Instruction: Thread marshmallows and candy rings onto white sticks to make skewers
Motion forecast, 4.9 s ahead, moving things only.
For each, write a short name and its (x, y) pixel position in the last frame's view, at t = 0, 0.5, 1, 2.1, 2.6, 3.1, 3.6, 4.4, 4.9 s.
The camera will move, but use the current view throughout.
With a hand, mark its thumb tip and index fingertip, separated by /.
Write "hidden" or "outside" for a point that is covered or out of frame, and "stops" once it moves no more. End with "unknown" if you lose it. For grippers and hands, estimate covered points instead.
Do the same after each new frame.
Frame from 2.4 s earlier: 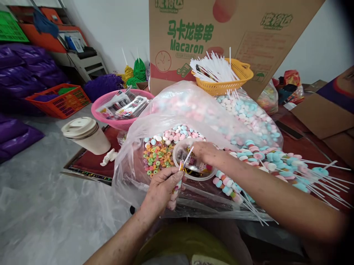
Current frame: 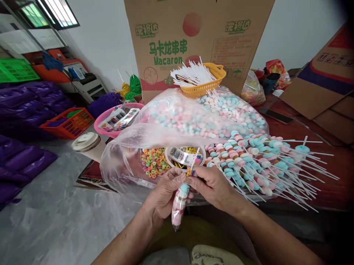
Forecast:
wrapped marshmallow skewer: (180, 203) (145, 231) (148, 226) hidden hidden hidden hidden hidden hidden
pastel marshmallow skewer: hidden hidden hidden hidden hidden hidden hidden (239, 146) (227, 168)
clear printed candy wrapper: hidden hidden hidden hidden (188, 154) (192, 154) (209, 162) (197, 157) (206, 166)
gold twist tie: (189, 172) (144, 185) (147, 201) hidden hidden hidden hidden hidden hidden
left hand: (188, 174)/(184, 175) (114, 191)/(140, 203) (151, 193)/(165, 200) (193, 165)/(191, 156) (189, 155)/(188, 155) (193, 147)/(196, 143) (205, 167)/(204, 166) (187, 162)/(192, 162) (195, 168)/(200, 169)
right hand: (188, 176)/(195, 186) (150, 210)/(149, 208) (154, 211)/(159, 221) unknown

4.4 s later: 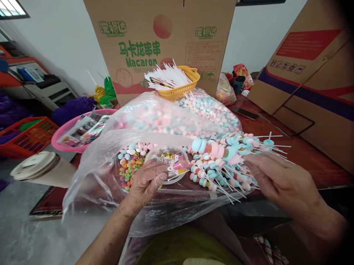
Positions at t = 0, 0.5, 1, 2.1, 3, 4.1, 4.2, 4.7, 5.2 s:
pastel marshmallow skewer: (217, 150) (208, 175) (199, 187) (192, 190) (183, 196) (182, 198) (182, 201) (182, 188) (180, 192)
clear printed candy wrapper: (176, 168) (186, 177) (186, 189) (188, 190) (180, 196) (179, 199) (178, 201) (177, 186) (175, 192)
left hand: (165, 176)/(172, 174) (175, 181)/(180, 181) (190, 205)/(184, 188) (199, 209)/(194, 176) (192, 223)/(195, 181) (187, 228)/(186, 208) (182, 236)/(176, 217) (169, 184)/(178, 177) (191, 199)/(188, 191)
right hand: (249, 166)/(238, 161) (246, 180)/(233, 181) (234, 190)/(235, 197) (210, 190)/(211, 196) (198, 194)/(195, 197) (216, 183)/(217, 191) (218, 187)/(219, 196) (214, 194)/(224, 204) (202, 191)/(205, 196)

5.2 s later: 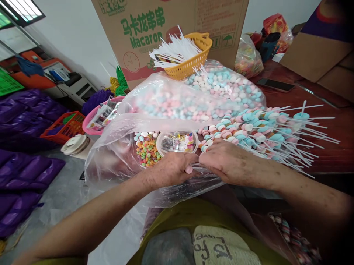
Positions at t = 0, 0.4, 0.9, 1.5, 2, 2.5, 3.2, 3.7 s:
pastel marshmallow skewer: (186, 165) (185, 168) (185, 164) (187, 165) (188, 164) (188, 160) (170, 193) (155, 206)
clear printed candy wrapper: (182, 165) (181, 169) (181, 164) (185, 165) (186, 165) (188, 160) (170, 193) (155, 206)
left hand: (197, 172)/(196, 166) (180, 187)/(186, 179) (172, 166)/(188, 157) (188, 175)/(195, 169) (196, 182)/(204, 164) (187, 175)/(191, 168) (191, 172)/(189, 185) (187, 195)/(174, 205)
right hand: (208, 165)/(212, 170) (212, 162)/(221, 169) (217, 165)/(217, 172) (214, 168)/(193, 167) (211, 157)/(210, 166) (209, 156)/(193, 156) (187, 167)/(192, 179) (184, 191)/(172, 186)

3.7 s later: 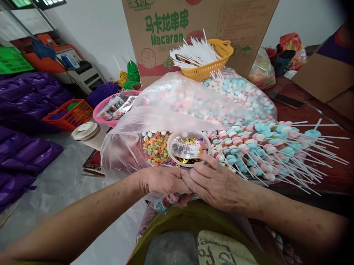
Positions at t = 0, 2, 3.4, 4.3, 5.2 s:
pastel marshmallow skewer: (169, 200) (164, 167) (182, 178) (171, 180) (160, 147)
clear printed candy wrapper: (169, 200) (164, 167) (182, 178) (171, 180) (160, 147)
gold twist tie: hidden hidden (187, 152) (172, 154) hidden
left hand: (203, 194)/(188, 202) (168, 149)/(169, 153) (187, 154)/(189, 162) (170, 160)/(165, 154) (155, 181)/(166, 172)

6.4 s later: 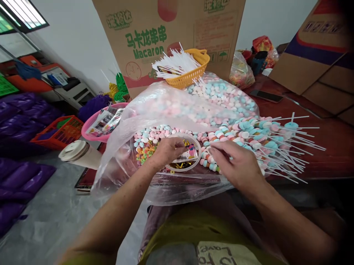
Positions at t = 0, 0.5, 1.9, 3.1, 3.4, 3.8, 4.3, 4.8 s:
pastel marshmallow skewer: hidden hidden hidden (229, 135) (231, 154) (238, 163) (239, 171) (260, 144)
clear printed candy wrapper: (187, 153) (193, 151) (191, 156) (189, 155) (191, 157) (196, 164) (199, 170) (196, 155)
left hand: (187, 149)/(183, 151) (188, 151)/(189, 155) (182, 167)/(187, 164) (175, 167)/(180, 163) (175, 167)/(180, 164) (178, 167)/(182, 165) (182, 166)/(184, 167) (180, 164)/(183, 163)
right hand: (210, 149)/(207, 149) (199, 149)/(196, 138) (245, 156)/(246, 160) (244, 159)/(242, 161) (265, 168)/(251, 157) (283, 173)/(264, 160) (286, 176)/(261, 171) (301, 167)/(282, 155)

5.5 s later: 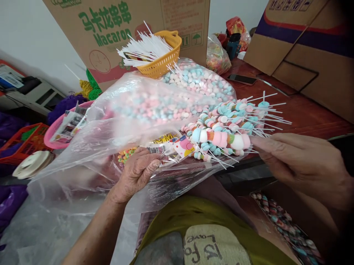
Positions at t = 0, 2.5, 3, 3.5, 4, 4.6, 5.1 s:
pastel marshmallow skewer: (221, 139) hidden (201, 167) (198, 172) (195, 177) (184, 172) (184, 171)
clear printed candy wrapper: (176, 149) (188, 168) (183, 170) (185, 162) (185, 178) (175, 174) (173, 174)
left hand: (158, 163)/(164, 161) (186, 176)/(184, 169) (195, 196)/(189, 181) (191, 172)/(180, 157) (194, 194)/(185, 176) (169, 187)/(167, 184) (177, 188)/(169, 176)

